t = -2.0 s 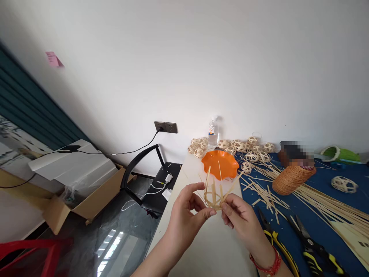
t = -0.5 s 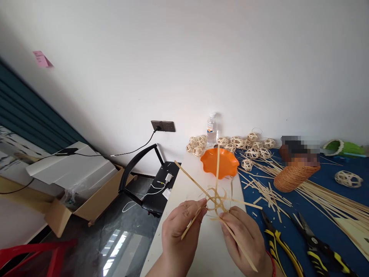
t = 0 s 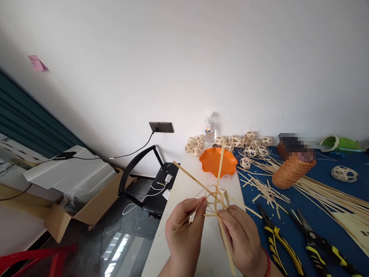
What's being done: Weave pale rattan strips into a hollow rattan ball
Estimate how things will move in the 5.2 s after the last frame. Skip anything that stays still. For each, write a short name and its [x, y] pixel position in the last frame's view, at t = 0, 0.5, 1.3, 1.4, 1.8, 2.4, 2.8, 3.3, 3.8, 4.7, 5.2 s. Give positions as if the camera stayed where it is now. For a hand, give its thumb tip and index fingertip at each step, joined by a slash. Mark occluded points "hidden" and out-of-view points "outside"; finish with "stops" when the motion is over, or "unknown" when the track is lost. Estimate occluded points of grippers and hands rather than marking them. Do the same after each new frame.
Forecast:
partly woven rattan ball: [216, 200] [216, 199] [217, 197] [216, 197] [214, 198] [215, 199] [214, 199] [214, 201] [213, 201] [212, 204] [210, 208]
left hand: [205, 205]/[202, 203] [206, 204]/[203, 205] [207, 206]/[206, 201] [206, 206]/[207, 202] [206, 208]/[209, 205] [209, 210]/[211, 197] [210, 209]/[209, 198] [209, 211]/[206, 202] [208, 211]/[205, 212] [202, 214]/[205, 208] [199, 228]/[203, 216]
right hand: [223, 219]/[214, 213] [223, 219]/[214, 211] [223, 217]/[217, 211] [223, 217]/[215, 212] [223, 217]/[218, 219] [221, 209]/[221, 219] [222, 212]/[220, 219] [222, 216]/[219, 218] [223, 218]/[216, 219] [222, 220]/[216, 218] [222, 224]/[215, 224]

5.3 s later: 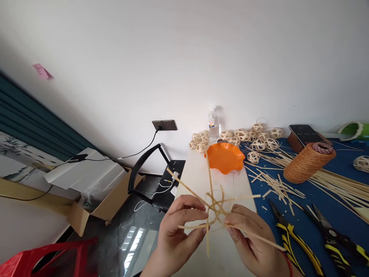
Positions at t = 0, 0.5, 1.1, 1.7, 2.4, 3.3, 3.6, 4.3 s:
partly woven rattan ball: [217, 209] [215, 214] [217, 210] [218, 210] [218, 208] [217, 202] [218, 202] [212, 219]
left hand: [206, 227]/[209, 216] [206, 233]/[209, 236] [204, 223]/[206, 218] [208, 217]/[205, 219] [210, 210]/[200, 226] [203, 207]/[205, 208] [196, 198]/[196, 198] [197, 216]/[196, 211]
right hand: [232, 226]/[223, 225] [233, 235]/[223, 230] [233, 232]/[221, 228] [229, 233]/[219, 226] [227, 230]/[216, 226] [229, 219]/[221, 220] [228, 217]/[224, 224] [226, 218]/[229, 232]

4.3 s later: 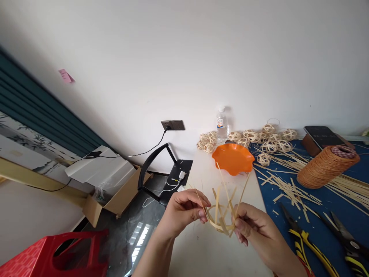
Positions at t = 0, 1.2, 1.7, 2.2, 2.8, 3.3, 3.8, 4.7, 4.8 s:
partly woven rattan ball: [221, 218] [222, 215] [221, 214] [220, 215] [219, 211] [220, 221] [220, 228] stops
left hand: [207, 214]/[205, 209] [207, 206]/[203, 209] [208, 205]/[202, 209] [207, 207]/[208, 210] [201, 205]/[205, 202] [205, 198]/[207, 192] [201, 211]/[200, 206] [214, 211]/[216, 200] [215, 212]/[216, 205]
right hand: [236, 218]/[239, 232] [238, 234]/[225, 231] [237, 232]/[228, 231] [237, 232]/[224, 231] [236, 227]/[230, 232] [237, 231]/[238, 242] [240, 229]/[240, 242] [233, 234]/[239, 244] [233, 234]/[239, 246]

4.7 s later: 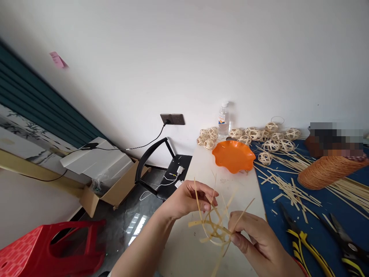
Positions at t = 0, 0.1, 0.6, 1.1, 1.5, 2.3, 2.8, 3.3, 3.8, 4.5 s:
partly woven rattan ball: [217, 229] [217, 229] [217, 224] [217, 224] [220, 226] [220, 228] [221, 227] [220, 226] [223, 224] [223, 235]
left hand: [213, 210]/[216, 199] [214, 212]/[215, 204] [216, 205]/[210, 201] [219, 205]/[210, 200] [214, 207]/[210, 200] [211, 211]/[216, 204] [217, 209]/[218, 206] [222, 211]/[217, 205] [219, 209]/[215, 204] [225, 216]/[234, 201]
right hand: [233, 234]/[238, 245] [233, 234]/[238, 247] [233, 231]/[237, 244] [233, 230]/[238, 242] [237, 228]/[240, 241] [238, 229]/[241, 243] [238, 232]/[242, 245] [236, 233]/[243, 246] [241, 226]/[247, 239] [242, 236]/[242, 245]

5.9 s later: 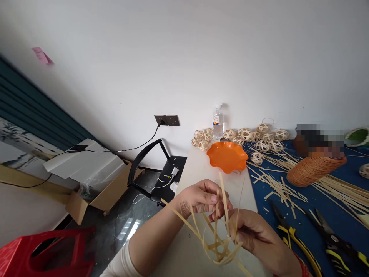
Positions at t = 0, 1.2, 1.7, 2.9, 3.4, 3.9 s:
partly woven rattan ball: [220, 244] [220, 246] [219, 236] [219, 228] [220, 221] [224, 210]
left hand: [216, 199]/[229, 209] [220, 215]/[227, 212] [224, 215]/[229, 208] [235, 229]/[232, 203] [237, 209]/[235, 202] [224, 171]/[228, 184]
right hand: [236, 235]/[235, 245] [239, 237]/[235, 245] [236, 232]/[236, 243] [237, 227]/[234, 236] [239, 223]/[237, 231] [243, 220]/[240, 228]

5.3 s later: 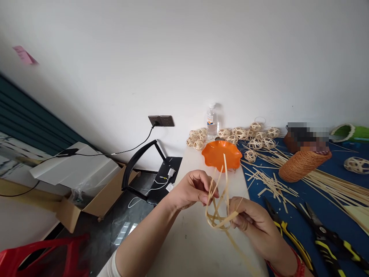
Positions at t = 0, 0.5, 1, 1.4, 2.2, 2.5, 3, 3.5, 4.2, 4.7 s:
partly woven rattan ball: [219, 213] [219, 210] [219, 207] [219, 207] [223, 195] [223, 195] [222, 191] stops
left hand: [211, 202]/[207, 191] [216, 196]/[217, 186] [221, 191]/[214, 187] [225, 197]/[209, 188] [212, 189]/[212, 176] [219, 205]/[212, 178] [217, 195]/[208, 187] [219, 200]/[217, 192] [222, 195]/[211, 193] [221, 194]/[212, 195]
right hand: [234, 215]/[235, 228] [235, 214]/[236, 226] [233, 214]/[234, 224] [234, 214]/[235, 225] [237, 202]/[237, 213] [236, 200]/[238, 211] [233, 194]/[234, 205] [234, 193]/[234, 203] [230, 196]/[232, 206] [231, 195]/[232, 205]

